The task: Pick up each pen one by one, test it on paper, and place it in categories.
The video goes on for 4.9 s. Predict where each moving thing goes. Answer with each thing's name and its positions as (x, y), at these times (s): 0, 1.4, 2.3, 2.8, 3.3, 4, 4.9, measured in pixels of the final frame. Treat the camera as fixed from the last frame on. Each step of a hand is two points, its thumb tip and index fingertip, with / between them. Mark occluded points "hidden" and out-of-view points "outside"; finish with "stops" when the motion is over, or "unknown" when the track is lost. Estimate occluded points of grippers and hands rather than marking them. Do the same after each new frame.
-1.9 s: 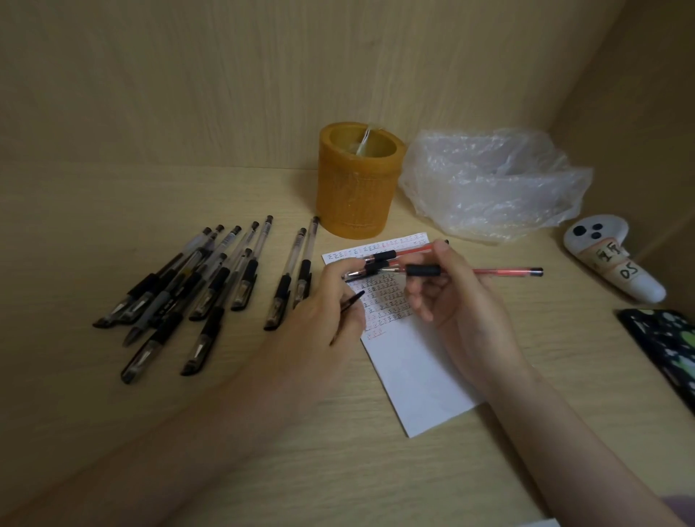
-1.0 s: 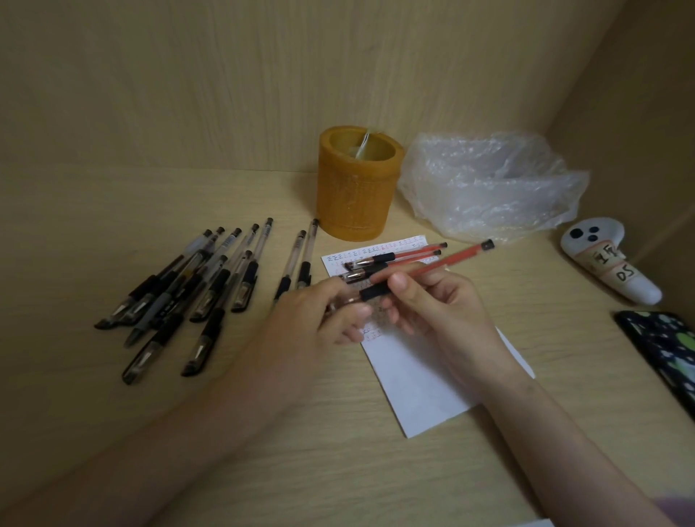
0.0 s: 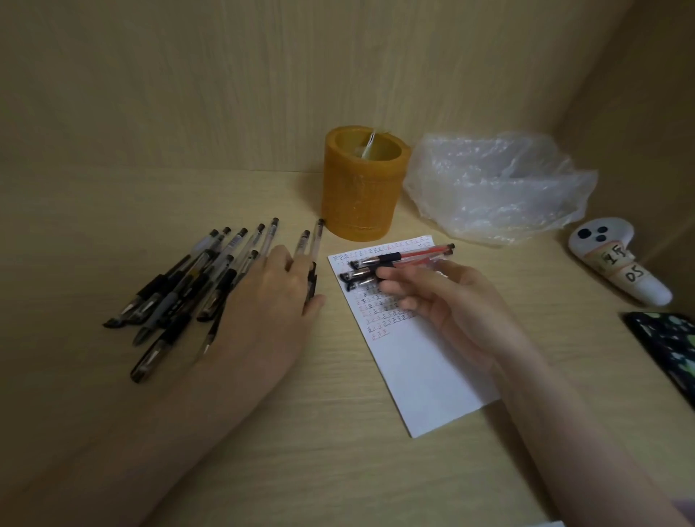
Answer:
clear gel pen with black grip: (314, 259) (418, 270) (433, 270) (475, 274) (466, 287) (457, 291) (458, 291)
left hand: (331, 279)/(316, 247) (381, 297)/(393, 301) (394, 297)/(408, 309) (407, 340)/(382, 300) (407, 348)/(383, 304) (404, 348)/(381, 307) (404, 347)/(379, 310)
right hand: (405, 268)/(392, 261) (399, 271)/(381, 279) (414, 265)/(401, 277) (446, 259)/(442, 260) (397, 276)/(429, 315) (404, 287)/(419, 319) (406, 292)/(427, 320)

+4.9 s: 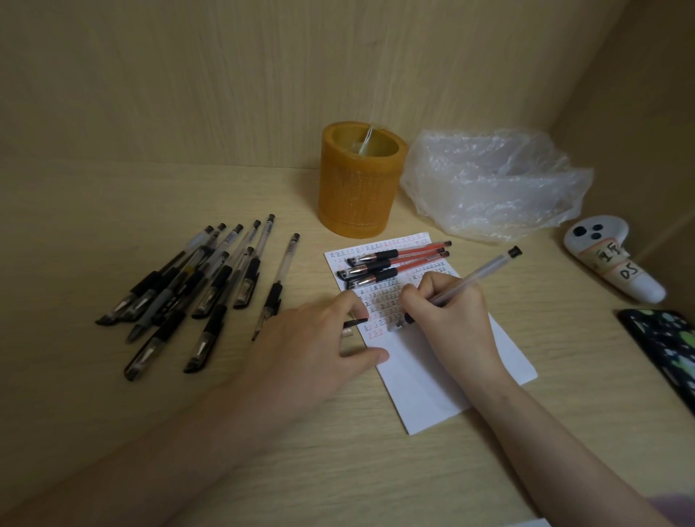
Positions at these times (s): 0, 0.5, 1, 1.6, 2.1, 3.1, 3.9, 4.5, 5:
clear gel pen with black grip: (455, 288) (456, 289) (457, 287) (453, 284) (419, 264) (459, 212) hidden hidden hidden
clear gel pen with black grip and barrel label: (276, 286) (276, 286) (276, 286) (276, 286) (276, 286) (276, 286) (331, 261) (368, 261) (396, 271)
left hand: (401, 344)/(376, 307) (402, 344)/(379, 307) (402, 343)/(379, 304) (384, 327)/(386, 269) (376, 301)/(390, 257) (368, 280)/(362, 283) (304, 322)/(331, 264) (340, 281)/(370, 239) (370, 288)/(381, 304)
right hand: (403, 289)/(424, 317) (404, 285)/(423, 316) (405, 291)/(425, 317) (413, 255)/(402, 292) (393, 273)/(382, 275) (430, 216)/(416, 232) (445, 191)/(429, 203) (396, 239)/(400, 249) (417, 238)/(388, 260)

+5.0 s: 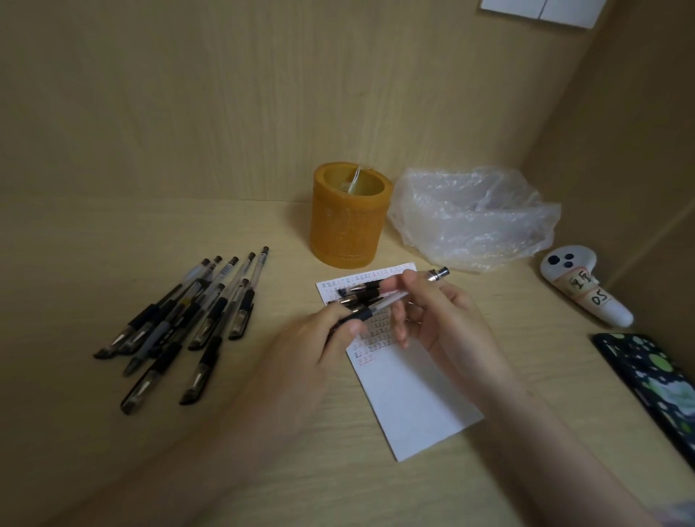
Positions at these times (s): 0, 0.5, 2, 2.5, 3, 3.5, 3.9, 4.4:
clear gel pen with black grip and barrel label: (382, 304) (434, 293) (435, 313) (435, 314) (436, 315) (448, 312) (442, 315) (417, 305)
left hand: (359, 319)/(370, 334) (386, 354)/(364, 336) (387, 377)/(368, 352) (385, 378)/(368, 353) (385, 377)/(368, 352) (383, 368)/(371, 332) (374, 361)/(378, 308) (371, 344)/(390, 319)
right hand: (401, 272)/(376, 292) (418, 274)/(394, 268) (384, 312)/(400, 343) (384, 315)/(403, 345) (386, 313)/(402, 345) (388, 301)/(409, 333) (398, 288)/(391, 319) (393, 305)/(375, 321)

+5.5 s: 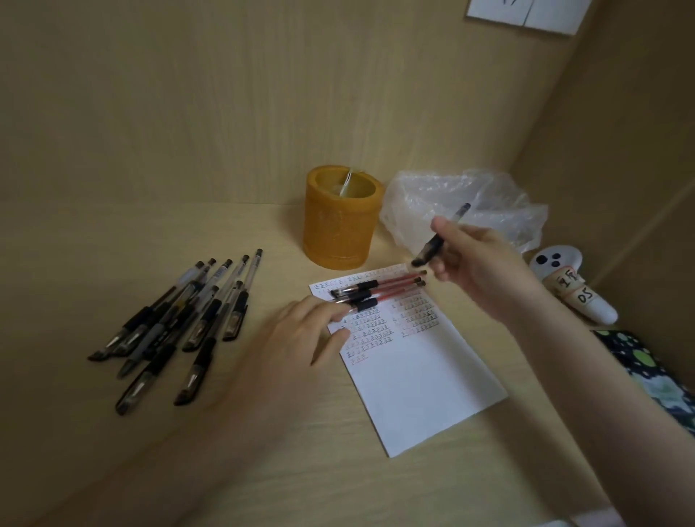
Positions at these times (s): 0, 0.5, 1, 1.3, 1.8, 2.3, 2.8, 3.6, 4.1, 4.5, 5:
clear gel pen with black grip: (243, 294) (243, 294) (243, 294) (241, 268) (274, 274) (365, 295) (371, 297) (438, 303) (425, 312) stops
left hand: (351, 322)/(357, 304) (279, 344)/(301, 320) (249, 321)/(282, 274) (239, 323)/(278, 273) (243, 322)/(286, 266) (350, 321)/(359, 290) (354, 313)/(365, 316) (376, 369)/(357, 341) stops
right hand: (432, 220)/(425, 241) (466, 183)/(458, 185) (394, 267)/(378, 270) (376, 292)/(359, 296) (368, 298)/(352, 303) (367, 283)/(354, 294) (377, 286)/(360, 294) (381, 292)/(398, 328) (379, 311)/(393, 341) stops

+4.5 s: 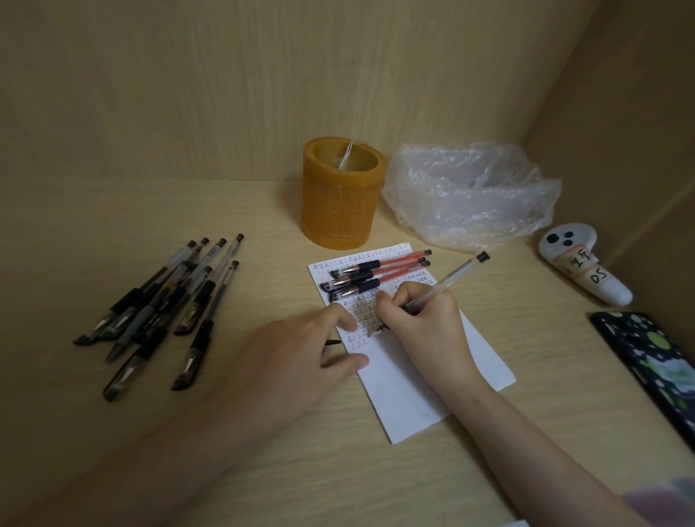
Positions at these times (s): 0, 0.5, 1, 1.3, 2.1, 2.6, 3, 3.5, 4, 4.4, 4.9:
clear gel pen with black grip: (428, 296) (429, 296) (430, 296) (430, 296) (429, 296) (450, 286) (432, 287) (409, 299) (396, 282) (389, 264) (459, 182)
left hand: (375, 352)/(360, 322) (376, 351)/(360, 321) (376, 350)/(363, 321) (376, 348)/(363, 320) (376, 349)/(363, 321) (367, 339)/(364, 307) (350, 329)/(367, 278) (361, 328)/(374, 265) (358, 309)/(357, 335) (365, 305)/(363, 327) (343, 298)/(346, 304)
right hand: (377, 294)/(392, 326) (379, 295)/(394, 326) (380, 304)/(397, 329) (379, 297)/(396, 327) (378, 303)/(398, 329) (397, 260)/(392, 301) (395, 263)/(382, 284) (376, 279)/(387, 308) (373, 293)/(356, 291) (366, 265)/(355, 287) (483, 129)/(482, 154)

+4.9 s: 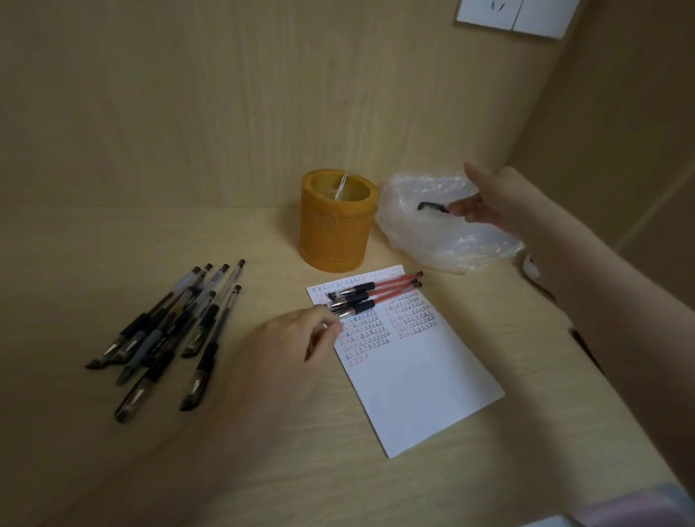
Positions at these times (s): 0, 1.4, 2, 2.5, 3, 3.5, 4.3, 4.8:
dark gel pen with black grip and barrel label: hidden (290, 342) (364, 311) (426, 299) (425, 313) stops
left hand: (341, 319)/(343, 325) (334, 326)/(354, 269) (352, 322)/(352, 330) (369, 359)/(348, 336) (373, 371)/(352, 337) stops
right hand: (464, 162)/(465, 182) (340, 317)/(327, 310) (357, 304)/(354, 311) (420, 283)/(397, 255) (369, 304)/(398, 334) (376, 313)/(397, 338) (377, 316)/(397, 340) (379, 318)/(398, 340)

